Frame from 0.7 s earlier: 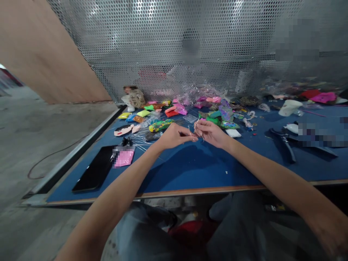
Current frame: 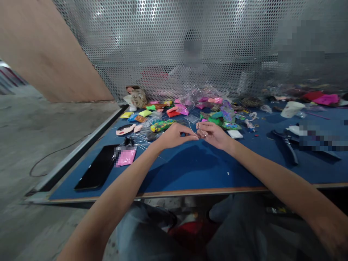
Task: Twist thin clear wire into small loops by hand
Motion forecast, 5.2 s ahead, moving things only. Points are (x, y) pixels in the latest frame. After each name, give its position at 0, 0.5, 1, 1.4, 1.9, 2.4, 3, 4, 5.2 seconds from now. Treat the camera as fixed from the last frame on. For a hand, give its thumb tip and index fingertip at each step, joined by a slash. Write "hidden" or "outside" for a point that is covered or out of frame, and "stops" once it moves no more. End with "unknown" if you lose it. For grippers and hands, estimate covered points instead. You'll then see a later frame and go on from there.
thin clear wire: (197, 134) (195, 136) (196, 128) (195, 127) (190, 121) (197, 127) (195, 125) (199, 125) (196, 124)
left hand: (198, 139)/(198, 140) (195, 137)/(196, 138) (200, 132)/(196, 139) (198, 130)/(197, 132) (179, 117)/(179, 118) (196, 130)/(195, 129) (194, 127)/(194, 130) (197, 126)/(196, 125) (196, 125)/(196, 128)

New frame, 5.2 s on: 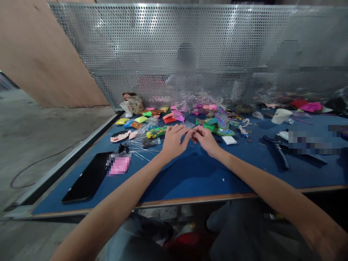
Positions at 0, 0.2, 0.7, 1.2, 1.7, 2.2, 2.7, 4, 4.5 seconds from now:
thin clear wire: (191, 131) (189, 128) (190, 130) (194, 131) (191, 135) (183, 141) (184, 145) (179, 138) (187, 138)
left hand: (192, 132)/(192, 134) (189, 131)/(189, 136) (188, 130)/(186, 140) (194, 135)/(191, 126) (192, 135)/(187, 129) (185, 128)/(188, 127) (186, 139)/(188, 141) (176, 125)/(183, 124) (188, 135)/(189, 133)
right hand: (191, 132)/(192, 135) (191, 130)/(188, 130) (193, 129)/(189, 130) (197, 128)/(194, 129) (194, 131)/(190, 132) (190, 134)/(189, 140) (188, 139)/(188, 141) (192, 132)/(192, 133) (190, 134)/(190, 136)

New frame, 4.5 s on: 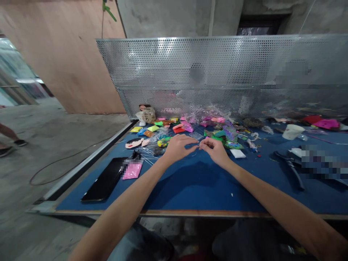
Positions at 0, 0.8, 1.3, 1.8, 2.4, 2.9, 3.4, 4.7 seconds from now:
left hand: (198, 146)/(198, 144) (197, 147)/(197, 148) (196, 145)/(197, 145) (200, 147)/(200, 147) (202, 152)/(202, 152) (200, 160)/(198, 157) (200, 154)/(198, 152) (199, 147)/(198, 151)
right hand: (200, 145)/(200, 147) (200, 145)/(199, 147) (198, 148)/(197, 149) (206, 140)/(203, 141) (203, 143)/(202, 145) (203, 146)/(204, 148) stops

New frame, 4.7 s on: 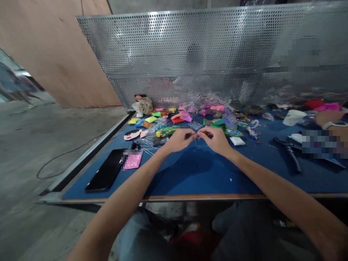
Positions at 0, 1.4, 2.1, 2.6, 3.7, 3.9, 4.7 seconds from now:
thin clear wire: (196, 138) (200, 132) (195, 136) (196, 137) (194, 141) (194, 139) (198, 134)
left hand: (198, 136)/(197, 140) (202, 139)/(202, 136) (197, 128)/(191, 128) (199, 135)/(199, 126) (197, 137)/(200, 133) (197, 136)/(198, 128) (198, 134)/(196, 133)

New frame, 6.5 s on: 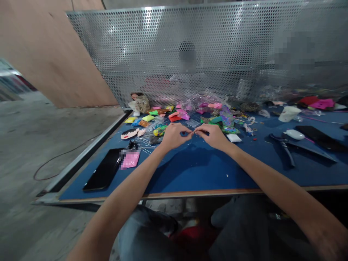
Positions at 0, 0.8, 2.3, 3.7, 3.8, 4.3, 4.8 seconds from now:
left hand: (193, 134)/(192, 134) (195, 135)/(193, 131) (193, 126)/(193, 128) (198, 134)/(193, 125) (197, 135)/(194, 127) (196, 130)/(193, 129) (195, 130)/(194, 125)

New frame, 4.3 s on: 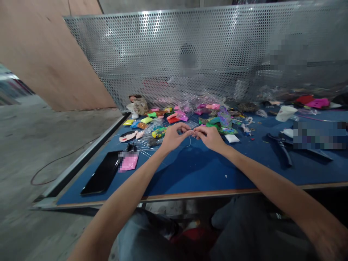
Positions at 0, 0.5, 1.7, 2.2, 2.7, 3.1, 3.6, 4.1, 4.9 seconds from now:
thin clear wire: (190, 138) (190, 136) (189, 139) (192, 141) (191, 134) (194, 131) (190, 119) (189, 121) (183, 140)
left hand: (194, 132)/(191, 130) (193, 131)/(192, 126) (186, 129)/(195, 127) (194, 138)/(193, 133) (193, 132)/(188, 138) (192, 132)/(191, 136) (177, 122)/(178, 123) (182, 127)/(182, 131) (187, 131)/(186, 132)
right hand: (196, 132)/(192, 134) (194, 131)/(194, 135) (196, 132)/(195, 136) (197, 135)/(197, 138) (195, 130)/(193, 133) (197, 126)/(197, 131) (200, 117)/(200, 119) (196, 122)/(197, 123) (187, 137)/(187, 136)

